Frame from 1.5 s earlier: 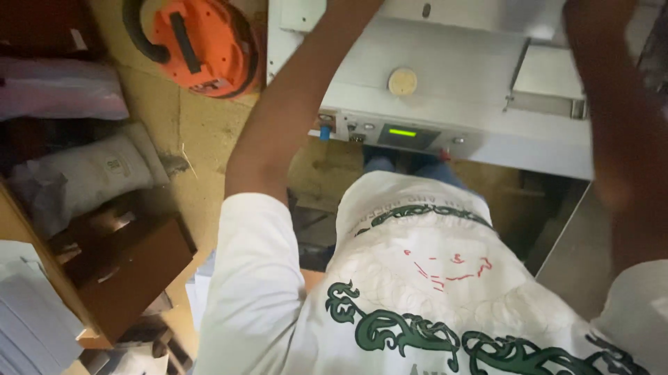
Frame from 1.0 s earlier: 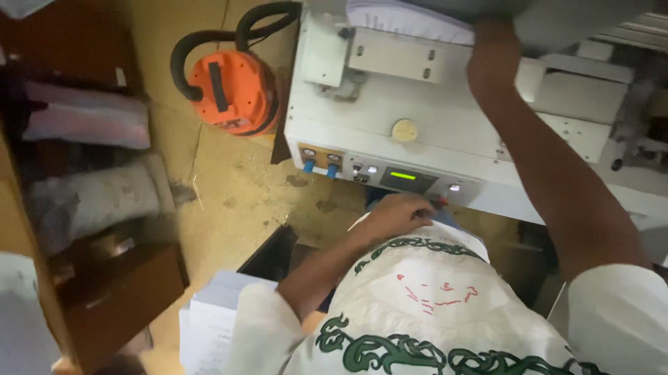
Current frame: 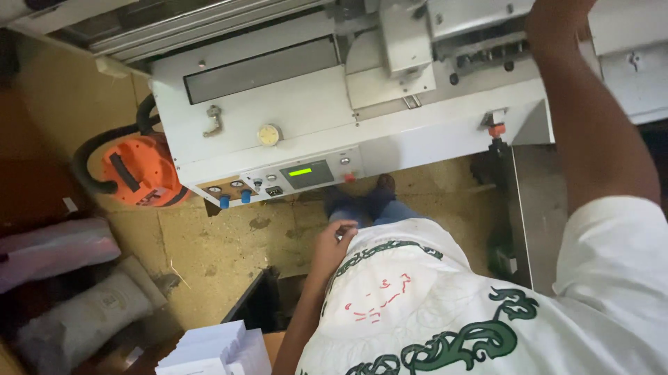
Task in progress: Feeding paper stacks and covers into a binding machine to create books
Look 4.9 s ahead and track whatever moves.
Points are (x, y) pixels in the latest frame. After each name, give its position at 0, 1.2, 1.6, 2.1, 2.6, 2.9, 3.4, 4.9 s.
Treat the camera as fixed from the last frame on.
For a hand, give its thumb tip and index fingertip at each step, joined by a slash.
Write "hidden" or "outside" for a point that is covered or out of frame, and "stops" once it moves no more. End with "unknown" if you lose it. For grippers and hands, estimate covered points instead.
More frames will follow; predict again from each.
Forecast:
blue and yellow book cover: hidden outside outside outside outside outside (464, 346) (612, 146)
left hand: (356, 229)/(356, 223) (358, 223)/(366, 217) (354, 231)/(362, 224) (360, 234)/(369, 228) (359, 236)/(368, 229) (363, 238)/(375, 233) (380, 252)/(375, 250) (536, 221)/(551, 179)
right hand: (531, 19)/(525, 23) (469, 315)/(494, 329) (473, 319)/(488, 327) (472, 319)/(486, 332) (384, 332)/(418, 337) (389, 340)/(419, 340) (426, 310)/(427, 310) (547, 154)/(555, 155)

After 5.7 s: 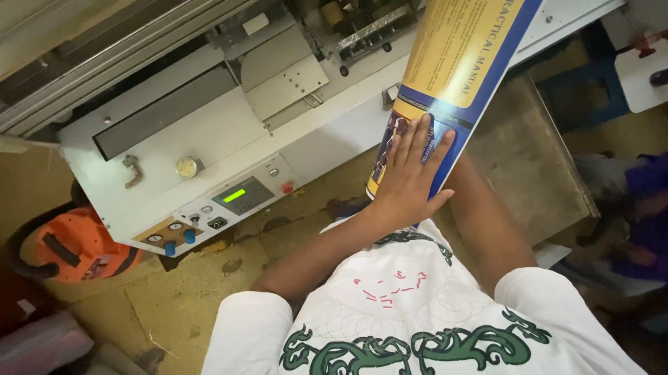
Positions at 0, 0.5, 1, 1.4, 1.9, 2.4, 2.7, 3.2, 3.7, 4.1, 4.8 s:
blue and yellow book cover: (444, 99) (389, 86) (447, 83) outside outside outside outside outside hidden hidden hidden
left hand: (449, 191)/(451, 132) (348, 162)/(344, 148) (406, 134)/(392, 121) (472, 57)/(453, 38) (498, 83)/(494, 65) (494, 110)/(491, 92) (488, 113)/(486, 97) (485, 122)/(480, 104) (424, 169)/(412, 156) outside outside
right hand: (397, 122)/(407, 115) (407, 101)/(418, 98) (495, 110)/(502, 106) (573, 9)/(570, 13) unknown

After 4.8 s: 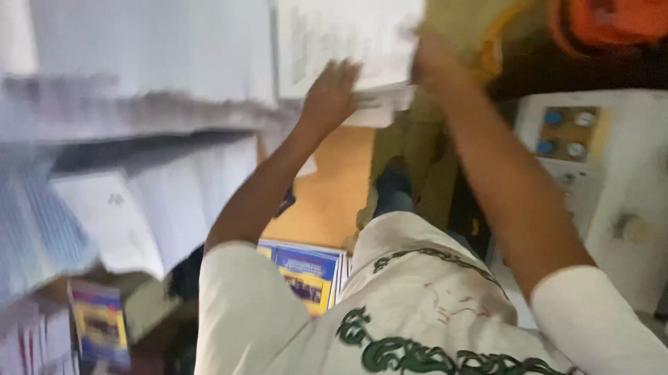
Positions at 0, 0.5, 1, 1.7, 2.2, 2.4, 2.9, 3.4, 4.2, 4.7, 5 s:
stack of white printed pages: (348, 44) (503, 202) outside outside outside outside (593, 310) (595, 326) outside outside outside
left hand: (352, 99)/(358, 65) (432, 176)/(434, 171) (614, 296)/(625, 287) (627, 313)/(648, 314) (655, 302)/outside (657, 325)/outside (548, 273)/(568, 259) (587, 279)/(589, 275) (640, 318)/(665, 314) (626, 320)/(646, 316) (622, 308)/(645, 311)
right hand: (406, 33)/(391, 50) (528, 240)/(528, 229) outside (594, 370)/outside (604, 371)/outside outside (543, 308)/(540, 311) (564, 332)/(561, 334) (602, 366)/outside (586, 357)/(589, 374) (586, 355)/(593, 374)

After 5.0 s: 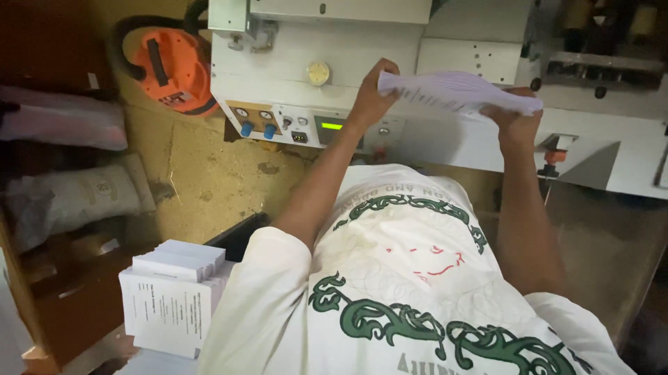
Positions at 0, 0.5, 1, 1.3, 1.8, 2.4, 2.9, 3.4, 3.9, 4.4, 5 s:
stack of white printed pages: (457, 92) (452, 101) (445, 106) (453, 82) outside outside outside outside outside hidden hidden
left hand: (400, 92)/(397, 78) (396, 103)/(395, 91) (390, 109)/(395, 98) (382, 83)/(387, 66) outside outside (329, 124)/(335, 117) (329, 157)/(333, 148) (319, 175)/(324, 168) (358, 175)/(363, 172) (387, 225)/(392, 229)
right hand: (477, 105)/(504, 96) (471, 111)/(500, 106) (520, 110)/(513, 102) (526, 95)/(525, 96) outside outside outside outside (592, 3)/(587, 1) (462, 264)/(459, 269) (421, 330)/(451, 363)

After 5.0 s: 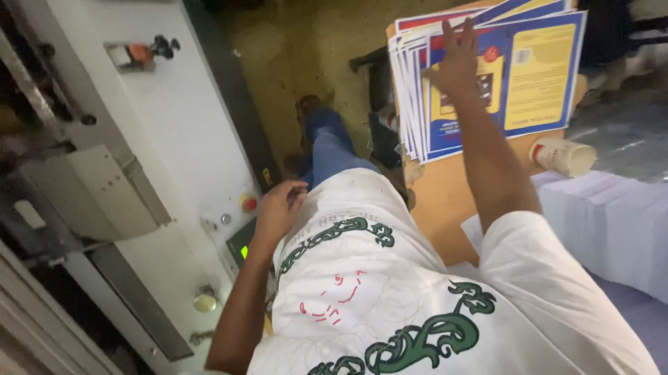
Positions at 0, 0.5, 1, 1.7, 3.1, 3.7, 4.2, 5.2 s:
blue and yellow book cover: (505, 81) (503, 82) (490, 87) (483, 93) (288, 49) outside (102, 47) (118, 68)
left hand: (303, 196)/(306, 187) (299, 220)/(300, 210) (306, 221)/(307, 210) (309, 209)/(310, 200) (258, 114)/(254, 109) (171, 69)/(140, 71) (199, 133)/(188, 133) (203, 155)/(145, 132)
right hand: (419, 71)/(447, 19) (421, 52)/(443, 20) (409, 90)/(430, 64) (407, 126)/(438, 96) (380, 94)/(386, 76) outside (185, 2)/outside (190, 27)/(183, 19)

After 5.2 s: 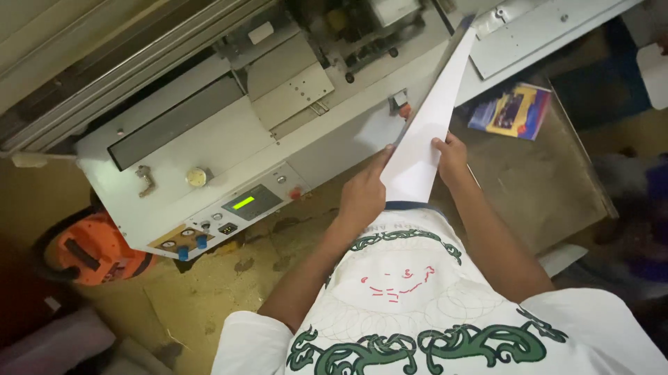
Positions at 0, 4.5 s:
blue and yellow book cover: (428, 130) outside
left hand: (375, 180)/(390, 146) (506, 107)/(504, 97)
right hand: (430, 139)/(432, 132) outside

